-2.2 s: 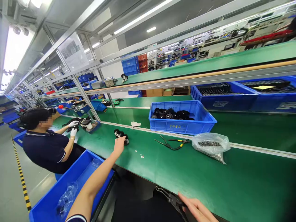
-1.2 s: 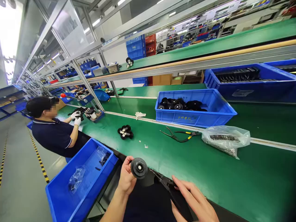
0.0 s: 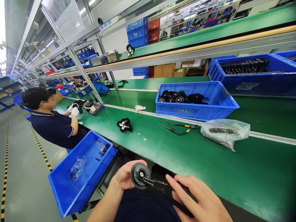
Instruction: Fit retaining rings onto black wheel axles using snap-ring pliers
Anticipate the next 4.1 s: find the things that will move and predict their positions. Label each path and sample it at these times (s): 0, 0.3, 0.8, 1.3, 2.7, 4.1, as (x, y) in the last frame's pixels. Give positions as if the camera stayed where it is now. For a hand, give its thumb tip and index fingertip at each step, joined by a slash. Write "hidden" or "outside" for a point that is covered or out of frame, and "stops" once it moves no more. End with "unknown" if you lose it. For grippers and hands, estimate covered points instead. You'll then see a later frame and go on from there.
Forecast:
black snap-ring pliers: (166, 189) (170, 187) (168, 188) (167, 188) (166, 186) (159, 189)
black wheel with axle: (141, 176) (141, 173) (140, 176) (140, 176) (140, 174) (137, 169)
left hand: (141, 170)/(145, 168) (142, 169)/(144, 166) (140, 172)/(145, 166) (139, 167)/(145, 161) (135, 162)/(130, 164) (132, 160)/(127, 164)
right hand: (179, 193)/(167, 177) (186, 192)/(169, 176) (188, 191)/(167, 177) (193, 193)/(165, 177) (190, 193)/(163, 173) (168, 198)/(158, 174)

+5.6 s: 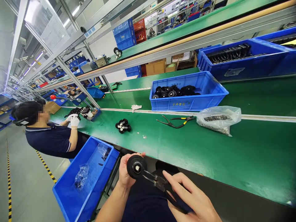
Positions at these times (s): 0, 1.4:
black snap-ring pliers: (165, 186) (159, 184)

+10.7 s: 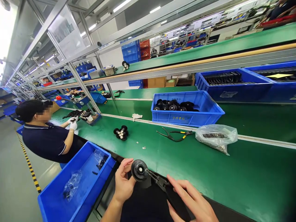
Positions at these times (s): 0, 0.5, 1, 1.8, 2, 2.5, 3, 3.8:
black snap-ring pliers: (169, 190) hidden hidden (161, 218) (160, 215) (161, 209) (159, 206) (158, 208)
black wheel with axle: (139, 170) (132, 195) (134, 204) (136, 211) (136, 210) (136, 201) (135, 193) (135, 196)
left hand: (140, 175)/(132, 160) (140, 179)/(150, 176) (143, 191)/(155, 191) (128, 200)/(159, 201) (129, 201)/(157, 200) (130, 196)/(152, 184) (130, 191)/(141, 171) (130, 193)/(142, 176)

